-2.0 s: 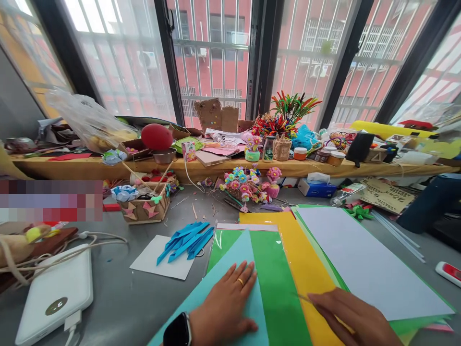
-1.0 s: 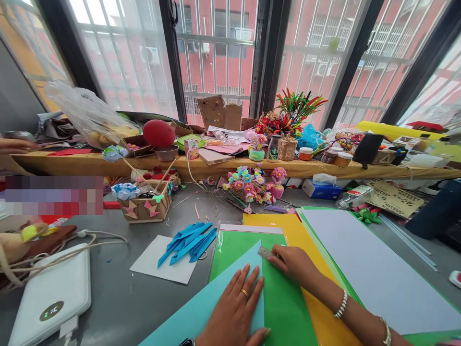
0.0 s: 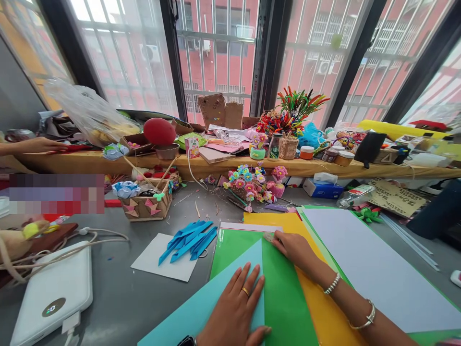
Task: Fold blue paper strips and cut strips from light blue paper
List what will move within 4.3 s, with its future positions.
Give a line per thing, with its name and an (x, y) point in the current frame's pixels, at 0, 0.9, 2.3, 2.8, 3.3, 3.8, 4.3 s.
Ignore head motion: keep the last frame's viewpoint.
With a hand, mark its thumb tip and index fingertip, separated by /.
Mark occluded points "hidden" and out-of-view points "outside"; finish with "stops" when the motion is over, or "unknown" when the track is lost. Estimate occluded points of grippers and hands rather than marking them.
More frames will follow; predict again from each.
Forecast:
light blue paper sheet: (225, 300) (225, 299) (240, 301) (247, 301) (254, 290) (251, 287) (251, 279)
metal ruler: (274, 243) (262, 247) (306, 247) stops
left hand: (269, 335)/(269, 279) (267, 334)/(267, 277) (241, 274)/(237, 265) (250, 265)/(245, 269) (247, 254)/(238, 261) (236, 255)/(228, 260) (227, 246)/(221, 254)
right hand: (275, 239)/(279, 243) (266, 248)/(269, 252) (258, 244)/(263, 249) (262, 237)/(265, 244) (262, 247)/(265, 253) (265, 249)/(270, 256) (266, 249)/(274, 256)

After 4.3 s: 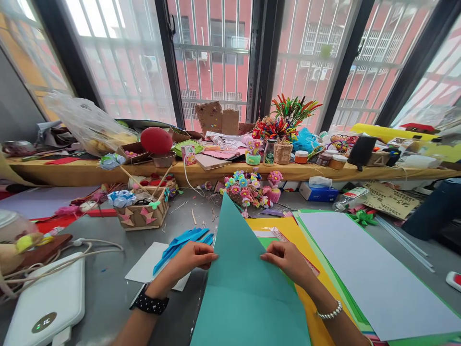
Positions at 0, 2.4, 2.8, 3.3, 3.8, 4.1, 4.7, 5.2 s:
light blue paper sheet: (245, 288) (259, 286) (255, 287) (261, 220) (284, 230) (283, 234) (279, 230) (275, 230)
left hand: (222, 255)/(215, 263) (242, 256)/(233, 265) (240, 254)/(238, 266) (255, 228)/(256, 230) (257, 242)/(267, 232) (263, 244)/(275, 234) (260, 235)/(270, 228) (249, 229)/(263, 227)
right hand: (260, 257)/(269, 264) (276, 242)/(259, 248) (261, 260)/(255, 238) (268, 235)/(265, 205) (316, 226)/(294, 213) (315, 228)/(302, 217) (305, 223)/(304, 218) (300, 222)/(302, 214)

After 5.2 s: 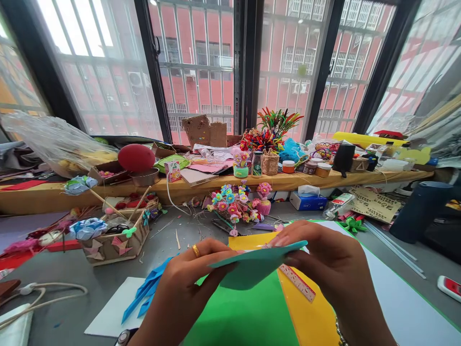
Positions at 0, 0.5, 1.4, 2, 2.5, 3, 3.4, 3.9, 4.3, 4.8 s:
light blue paper sheet: (256, 265) (255, 266) (257, 266) (245, 278) (251, 285) (253, 285) (252, 281) (245, 282) (243, 281) (238, 280)
left hand: (228, 264)/(244, 259) (216, 266)/(237, 257) (229, 271)/(243, 256) (237, 274)/(249, 264) (237, 268)/(242, 272) (247, 276)/(249, 289) (243, 268)/(244, 274) (238, 260)/(238, 263) (237, 258)/(237, 256) (228, 251)/(226, 256)
right hand: (281, 256)/(282, 248) (285, 267)/(283, 251) (293, 258)/(293, 254) (291, 252)/(293, 254) (280, 246)/(274, 252) (279, 242)/(277, 249) (271, 242)/(268, 245) (264, 244)/(260, 247) (261, 243)/(258, 252) (252, 247)/(253, 259)

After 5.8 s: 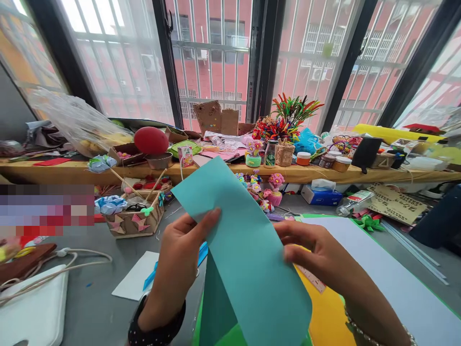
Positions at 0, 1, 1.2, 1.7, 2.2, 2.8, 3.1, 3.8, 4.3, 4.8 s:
light blue paper sheet: (249, 264) (251, 244) (249, 243) (251, 243) (257, 240) (254, 258) (254, 253) (240, 246) (233, 241) (232, 249)
left hand: (220, 209)/(218, 206) (205, 207)/(204, 201) (204, 206)/(203, 202) (219, 212)/(217, 200) (239, 221)/(235, 208) (233, 218)/(234, 215) (204, 202)/(237, 198) (229, 216)/(228, 209) (231, 224)/(227, 213) (232, 229)/(230, 218)
right hand: (281, 264)/(263, 236) (281, 225)/(271, 225) (278, 229)/(272, 230) (279, 227)/(273, 217) (282, 223)/(276, 210) (279, 232)/(272, 215) (285, 226)/(275, 206) (277, 230)/(270, 208) (267, 227)/(260, 232) (263, 229)/(261, 239)

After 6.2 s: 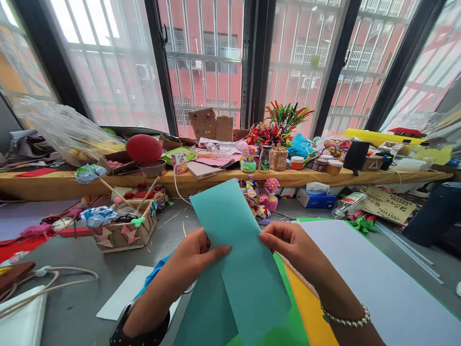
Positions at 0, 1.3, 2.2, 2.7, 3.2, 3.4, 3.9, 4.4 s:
light blue paper sheet: (234, 269) (244, 273) (229, 252) (221, 246) (211, 242) (210, 240) (213, 244) (225, 323)
left hand: (236, 246)/(235, 232) (247, 249)/(248, 240) (228, 228)/(226, 228) (218, 224)/(214, 230) (210, 220)/(204, 227) (209, 220)/(204, 224) (212, 223)/(205, 231) (225, 287)/(221, 290)
right hand: (260, 236)/(266, 249) (268, 220)/(269, 229) (254, 229)/(261, 240) (255, 240)/(255, 253) (251, 239)/(258, 245) (252, 237)/(259, 244) (259, 255)/(267, 258) outside/(253, 331)

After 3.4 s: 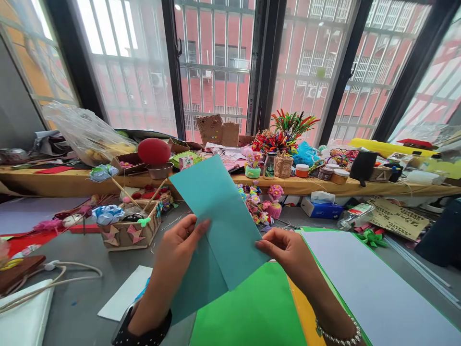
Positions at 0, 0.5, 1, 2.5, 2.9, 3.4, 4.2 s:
light blue paper sheet: (215, 243) (217, 248) (225, 331) (220, 337) (222, 326) (226, 319) (227, 323)
left hand: (215, 223)/(209, 227) (218, 227)/(210, 234) (226, 294)/(222, 296) outside/(261, 312) outside/(261, 310) outside/(261, 310) outside/(261, 310)
right hand: (256, 243)/(263, 250) (262, 261)/(271, 266) outside/(253, 342) (257, 314)/(248, 282) (253, 288)/(248, 265) (254, 295)/(248, 270) outside/(259, 338)

